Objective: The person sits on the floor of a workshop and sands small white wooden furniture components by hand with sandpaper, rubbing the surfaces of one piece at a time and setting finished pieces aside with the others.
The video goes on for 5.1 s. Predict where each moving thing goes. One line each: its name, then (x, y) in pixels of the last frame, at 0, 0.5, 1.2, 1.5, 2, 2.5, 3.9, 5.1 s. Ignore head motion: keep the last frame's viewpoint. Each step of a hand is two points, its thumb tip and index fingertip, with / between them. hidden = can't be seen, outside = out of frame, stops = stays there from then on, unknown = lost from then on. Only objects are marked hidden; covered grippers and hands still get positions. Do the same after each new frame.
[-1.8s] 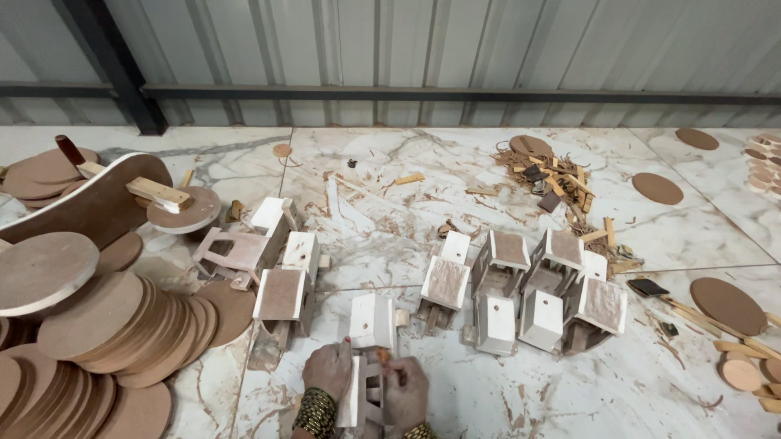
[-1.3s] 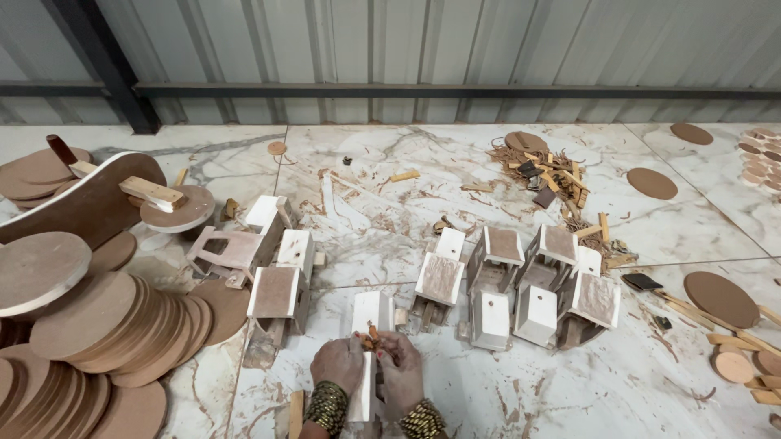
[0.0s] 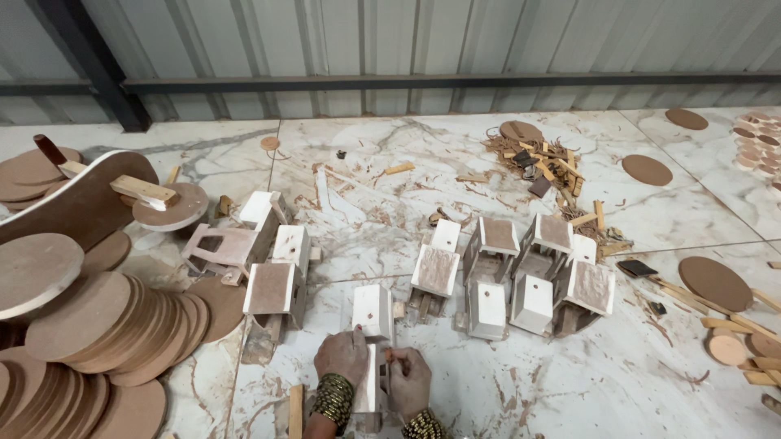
white wooden toy tractor body: (369, 351) (368, 352) (367, 352) (374, 353) (402, 370) (407, 367) (416, 355) (416, 355)
small orange-brown sandpaper piece: (389, 356) (389, 362) (387, 394) (418, 375) (452, 329) (432, 306) (459, 330) (444, 355)
left hand: (358, 328)/(356, 346) (354, 330)/(352, 349) (354, 330)/(353, 346) (390, 343)/(377, 348) (428, 333)/(424, 329) (416, 338)/(425, 328) (422, 379)/(381, 337) (421, 383)/(381, 341)
right hand: (396, 356)/(392, 352) (392, 361)/(389, 356) (392, 390)/(388, 382) (420, 379)/(419, 370) (467, 338)/(465, 326) (437, 317)/(435, 313) (448, 337)/(450, 329) (439, 351)/(438, 349)

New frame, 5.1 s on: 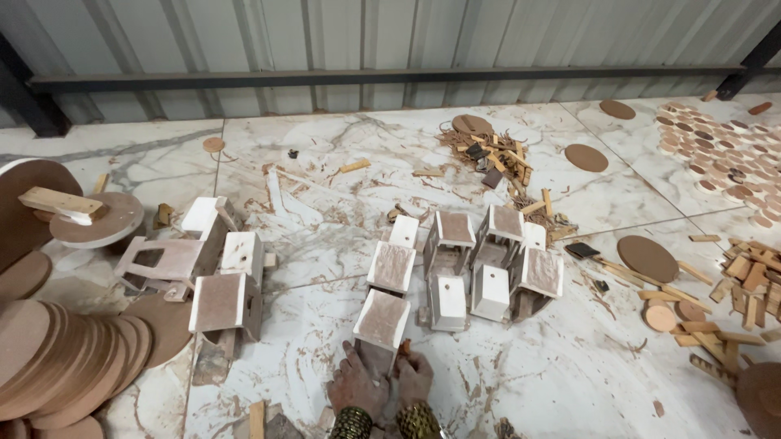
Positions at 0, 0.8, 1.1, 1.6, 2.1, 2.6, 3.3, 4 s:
white wooden toy tractor body: (376, 354) (376, 356) (376, 360) (346, 353) (347, 363) (338, 382) (352, 373) (356, 366)
small orange-brown sandpaper piece: (404, 350) (417, 339) (415, 340) (411, 342) (400, 365) (411, 366) (365, 370) hidden
left hand: (383, 381)/(340, 343) (378, 390)/(345, 344) (378, 383)/(356, 334) (364, 334)/(359, 327) (375, 338)/(364, 342) (334, 373)/(333, 377) (335, 369)/(337, 381) (344, 368)/(347, 379)
right hand: (398, 347)/(397, 345) (412, 334)/(411, 326) (425, 331)/(418, 323) (417, 345)/(413, 337) (394, 368)/(384, 368) (417, 360)/(409, 355) (374, 367)/(365, 362) (363, 389)/(358, 380)

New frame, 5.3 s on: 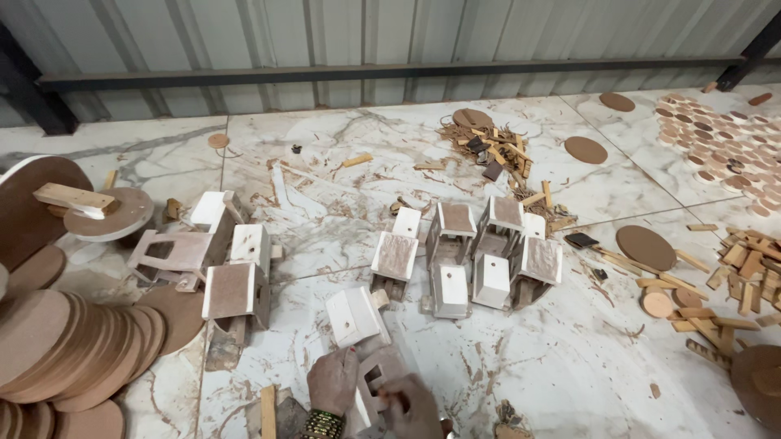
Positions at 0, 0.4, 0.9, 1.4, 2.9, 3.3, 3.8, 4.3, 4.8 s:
white wooden toy tractor body: (369, 356) (363, 353) (354, 343) (358, 346) (361, 340) (370, 335) (365, 337) (350, 346) (334, 330)
small orange-brown sandpaper piece: (386, 394) (395, 369) (350, 294) (348, 318) (384, 292) (414, 299) (422, 373) (412, 384) (382, 358)
left hand: (352, 350)/(352, 356) (354, 345)/(352, 354) (341, 348)/(341, 346) (344, 348)/(345, 348) (350, 351)/(347, 353) (370, 360)/(354, 362) (340, 356)/(339, 356) (384, 349)/(336, 336) (378, 389)/(337, 336)
right hand: (395, 392)/(390, 386) (396, 370)/(393, 366) (352, 290)/(346, 287) (356, 317)/(351, 317) (383, 300)/(385, 282) (399, 296)/(398, 293) (414, 355)/(410, 357) (400, 382)/(397, 364) (391, 379)/(378, 352)

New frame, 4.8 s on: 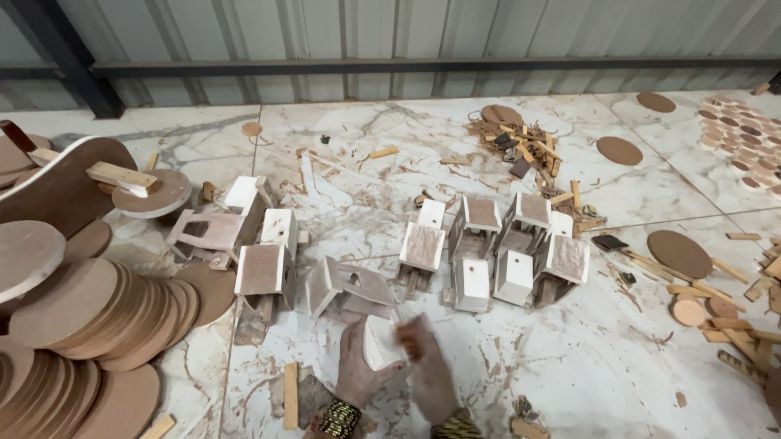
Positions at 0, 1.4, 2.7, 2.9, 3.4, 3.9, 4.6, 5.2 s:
white wooden toy tractor body: (360, 307) (368, 312) (372, 292) (376, 301) (372, 303) (375, 300) (379, 304) (376, 315)
small orange-brown sandpaper piece: (405, 337) hidden hidden (406, 360) (364, 260) (368, 286) (403, 327) hidden
left hand: (400, 366)/(363, 314) (407, 391)/(381, 317) (399, 359)/(384, 297) (410, 363)/(384, 313) (396, 351)/(385, 322) (399, 348)/(383, 320) (400, 346)/(384, 324) (398, 314)/(379, 307)
right hand: (413, 357)/(402, 331) (392, 318)/(384, 314) (398, 326)/(394, 323) (393, 352)/(394, 346) (368, 261)/(367, 260) (372, 308)/(368, 291) (412, 324)/(408, 318) (398, 377)/(406, 321)

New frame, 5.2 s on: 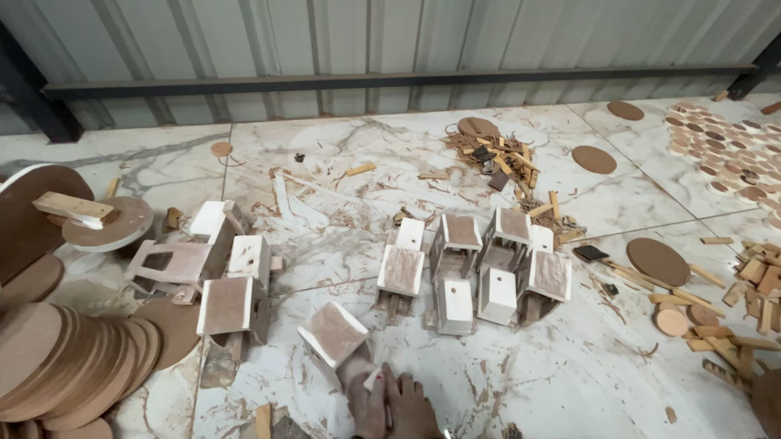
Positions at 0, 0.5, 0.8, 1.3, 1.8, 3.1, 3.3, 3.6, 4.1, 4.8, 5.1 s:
white wooden toy tractor body: (349, 360) (416, 333) (500, 288) (501, 278) (500, 266) (494, 264) stops
white wooden toy tractor body: (234, 302) (234, 302) (234, 302) (262, 293) (354, 332) (383, 365) (390, 360) (395, 357) stops
small orange-brown sandpaper piece: hidden hidden hidden hidden hidden (420, 322) (415, 332) (406, 348) (346, 354) (376, 340) (374, 384)
left hand: (374, 356)/(354, 348) (443, 393)/(437, 372) (312, 295)/(273, 278) (285, 310)/(225, 286) (376, 351)/(326, 321) (374, 398)/(356, 332) (385, 390)/(356, 332) (395, 388)/(359, 336) (373, 376)/(329, 325) (379, 393)/(345, 347) (379, 393)/(342, 357)
right hand: (377, 427)/(384, 361) (428, 380)/(448, 342) (478, 328)/(519, 307) (473, 310)/(514, 292) (474, 303)/(513, 285) (415, 336)/(415, 322) (390, 349)/(393, 339) (414, 355)/(407, 345) (353, 363)/(347, 343) (379, 363)/(371, 345) (386, 399)/(377, 384)

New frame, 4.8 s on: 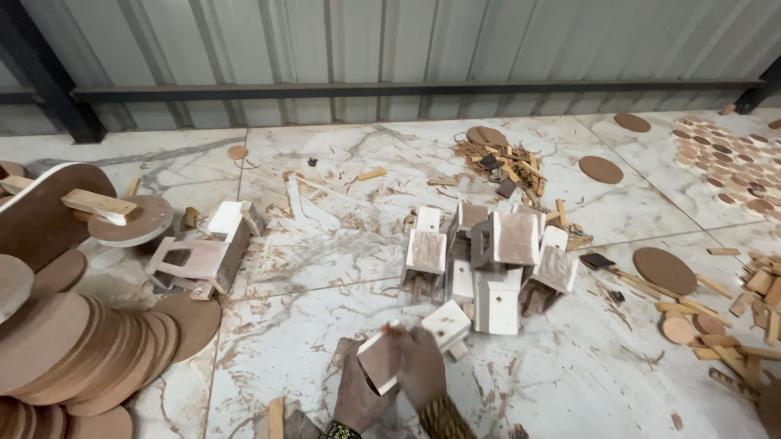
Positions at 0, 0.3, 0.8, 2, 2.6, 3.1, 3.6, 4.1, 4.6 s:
white wooden toy tractor body: (405, 350) (407, 350) (403, 337) (394, 350) (386, 357) (387, 349) stops
small orange-brown sandpaper piece: (392, 332) (390, 372) (396, 383) (420, 291) (435, 317) (426, 313) (425, 315) (416, 355) (397, 389)
left hand: (394, 382)/(362, 338) (394, 382)/(359, 347) (396, 329)/(374, 327) (375, 354)/(362, 355) (364, 339)/(348, 355) (366, 334)/(352, 355) stops
right hand: (394, 353)/(387, 336) (401, 387)/(393, 372) (409, 370)/(409, 357) (427, 301)/(422, 291) (442, 312)/(442, 304) (426, 313)/(429, 310) (429, 315)/(429, 312) (419, 354)/(416, 345) (392, 380)/(396, 365)

